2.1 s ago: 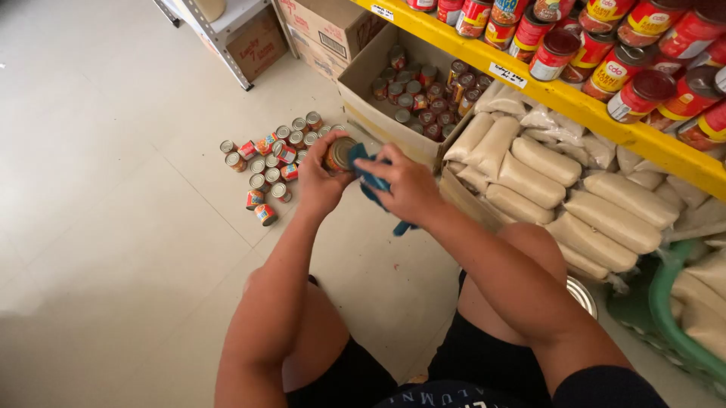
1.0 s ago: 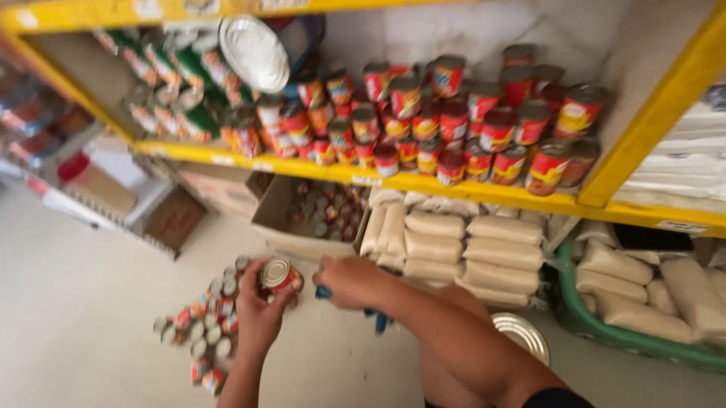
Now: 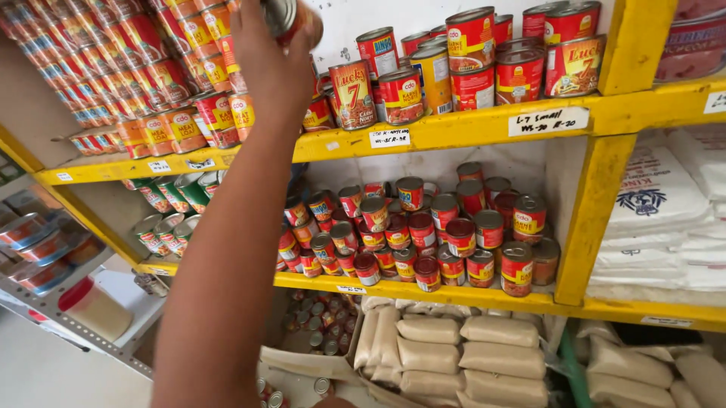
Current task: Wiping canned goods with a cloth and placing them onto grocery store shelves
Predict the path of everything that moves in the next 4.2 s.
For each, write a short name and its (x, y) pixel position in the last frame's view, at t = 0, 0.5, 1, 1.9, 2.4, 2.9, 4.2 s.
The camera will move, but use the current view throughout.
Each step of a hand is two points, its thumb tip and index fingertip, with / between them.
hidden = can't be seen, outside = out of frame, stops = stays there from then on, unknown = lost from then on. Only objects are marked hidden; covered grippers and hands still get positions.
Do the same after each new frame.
small red-orange labelled can: (289, 18) (324, 34) hidden hidden hidden hidden hidden
left hand: (309, 25)/outside (327, 45)/(309, 22) (309, 76)/(300, 74) outside outside outside outside

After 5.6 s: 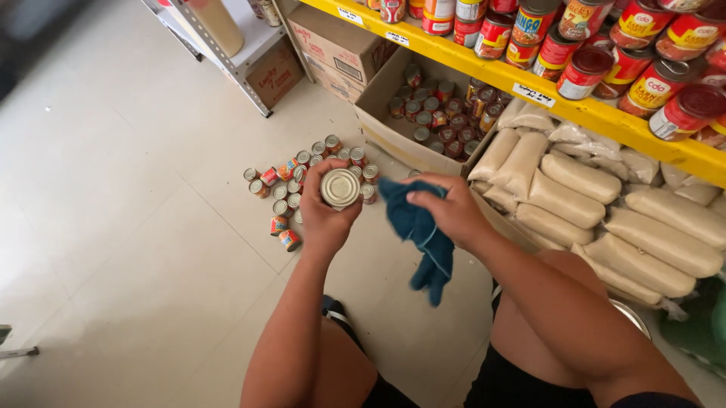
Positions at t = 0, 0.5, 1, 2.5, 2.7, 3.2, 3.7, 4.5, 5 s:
blue cloth: (420, 229) (371, 210) (377, 212) (371, 215) (390, 208) (423, 237) (419, 227) (389, 243) (407, 209)
small red and yellow labelled can: (339, 188) (362, 196) (366, 205) (355, 196) (368, 201) (345, 192) (343, 189) (367, 206) (360, 202)
left hand: (359, 199)/(345, 166) (365, 204)/(368, 179) (370, 213)/(375, 183) (343, 175)/(356, 191) (356, 178)/(368, 196) (321, 170)/(365, 183) (315, 169)/(361, 185) (351, 171)/(364, 191) (343, 172)/(363, 198)
right hand: (406, 202)/(400, 186) (383, 243)/(358, 203) (389, 247)/(365, 204) (389, 250)/(363, 209) (399, 226)/(379, 192) (412, 204)/(408, 182) (408, 200)/(409, 178) (385, 245)/(372, 222) (402, 196)/(397, 174)

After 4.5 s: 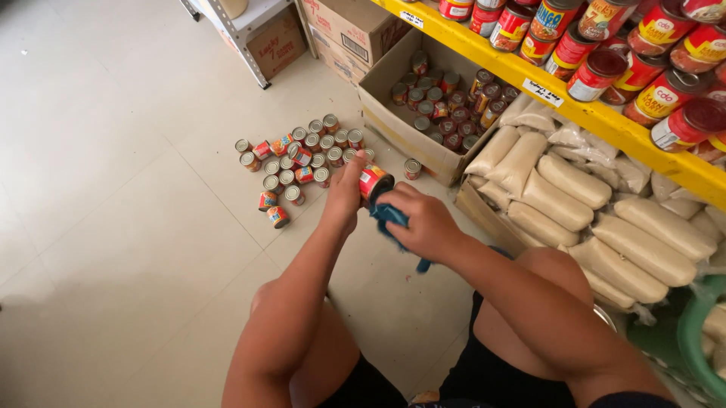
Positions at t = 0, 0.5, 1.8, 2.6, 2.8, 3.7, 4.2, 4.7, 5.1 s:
blue cloth: (392, 223) (416, 190) (364, 174) (402, 177) (370, 177) (389, 186) (361, 180) (391, 190) (376, 213)
small red and yellow labelled can: (375, 184) (371, 179) (371, 187) (355, 164) (357, 168) (357, 163) (357, 174) stops
left hand: (361, 148)/(371, 170) (352, 148)/(369, 177) (369, 161)/(375, 163) (334, 143)/(361, 159) (343, 143)/(364, 159) (338, 148)/(358, 160) (339, 146)/(360, 161) (327, 151)/(356, 162) (347, 146)/(363, 167)
right hand: (388, 225)/(378, 201) (411, 176)/(410, 154) (375, 177)/(360, 155) (411, 149)/(407, 141) (378, 185)/(366, 168) (392, 168)/(380, 149) (368, 190)/(353, 170) (398, 164)/(387, 142) (378, 182)/(362, 157)

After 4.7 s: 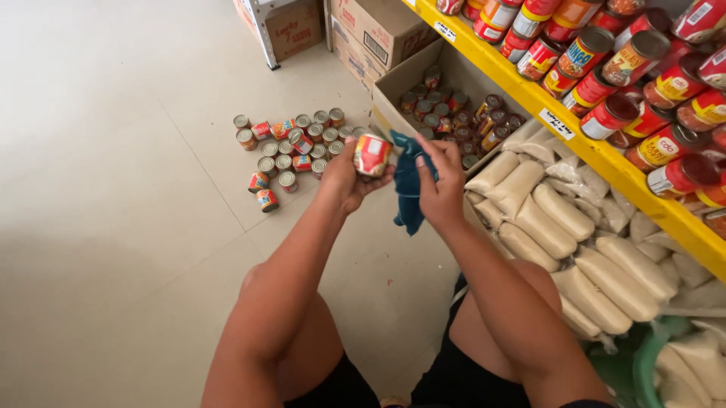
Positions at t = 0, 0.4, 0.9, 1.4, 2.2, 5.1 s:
blue cloth: (408, 181) (392, 201) (415, 189) (397, 205) (401, 202) hidden
small red and yellow labelled can: (372, 155) (375, 160) (381, 163) (376, 165) (374, 166) outside
left hand: (347, 131)/(373, 149) (371, 130)/(379, 154) (368, 134)/(385, 156) (374, 129)/(385, 155) (364, 140)/(376, 160) outside
right hand: (419, 157)/(415, 133) (397, 171)/(390, 142) (416, 162)/(414, 133) (397, 178)/(389, 148) (399, 184)/(391, 155) (440, 185)/(439, 170)

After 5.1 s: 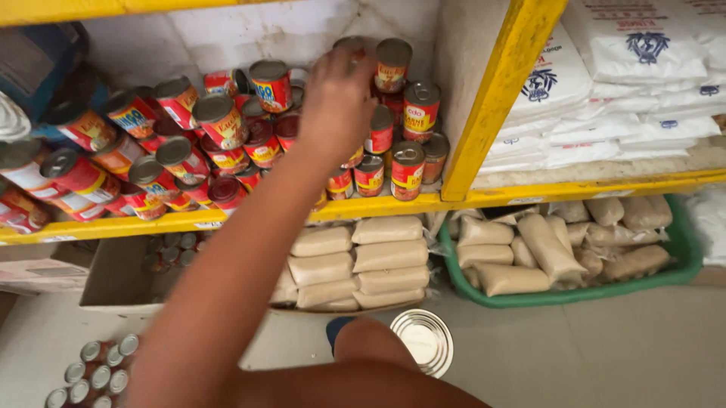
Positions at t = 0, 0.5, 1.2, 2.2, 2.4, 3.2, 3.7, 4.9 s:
blue cloth: hidden (189, 369) outside (178, 385) (173, 383) (207, 287) (161, 342) outside
small red and yellow labelled can: hidden hidden hidden (185, 406) outside outside outside outside
left hand: (369, 100)/(373, 61) (136, 374)/(129, 353) outside (192, 402)/(187, 388) outside/(217, 399) outside/(34, 406) outside outside
right hand: outside/(158, 398) (183, 345)/(184, 327) (155, 390)/(134, 392) (175, 371)/(172, 357) (167, 368)/(162, 358) (204, 255)/(219, 260) (145, 345)/(164, 320) outside

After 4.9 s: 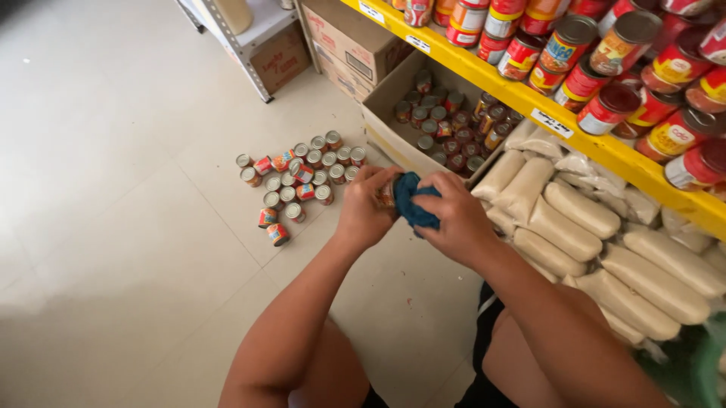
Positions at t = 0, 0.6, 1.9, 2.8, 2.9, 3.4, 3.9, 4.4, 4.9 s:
blue cloth: (415, 202) (412, 203) (462, 183) (400, 207) (407, 201) (408, 197) (441, 206) (400, 208) (415, 215)
small red and yellow labelled can: (388, 196) (391, 202) (374, 167) (380, 198) (388, 201) (387, 194) (365, 178) (384, 212) (395, 191)
left hand: (401, 205)/(404, 179) (398, 211)/(406, 191) (366, 151)/(375, 146) (386, 172)/(387, 194) (390, 175)/(389, 193) (388, 169)/(387, 188) (351, 146)/(380, 166) (385, 176)/(384, 195) (388, 167)/(400, 164)
right hand: (415, 222)/(413, 204) (412, 224)/(410, 202) (461, 172)/(470, 172) (401, 228)/(399, 200) (411, 219)/(410, 192) (416, 219)/(415, 195) (436, 200)/(435, 192) (404, 221)/(409, 195) (416, 197)/(413, 193)

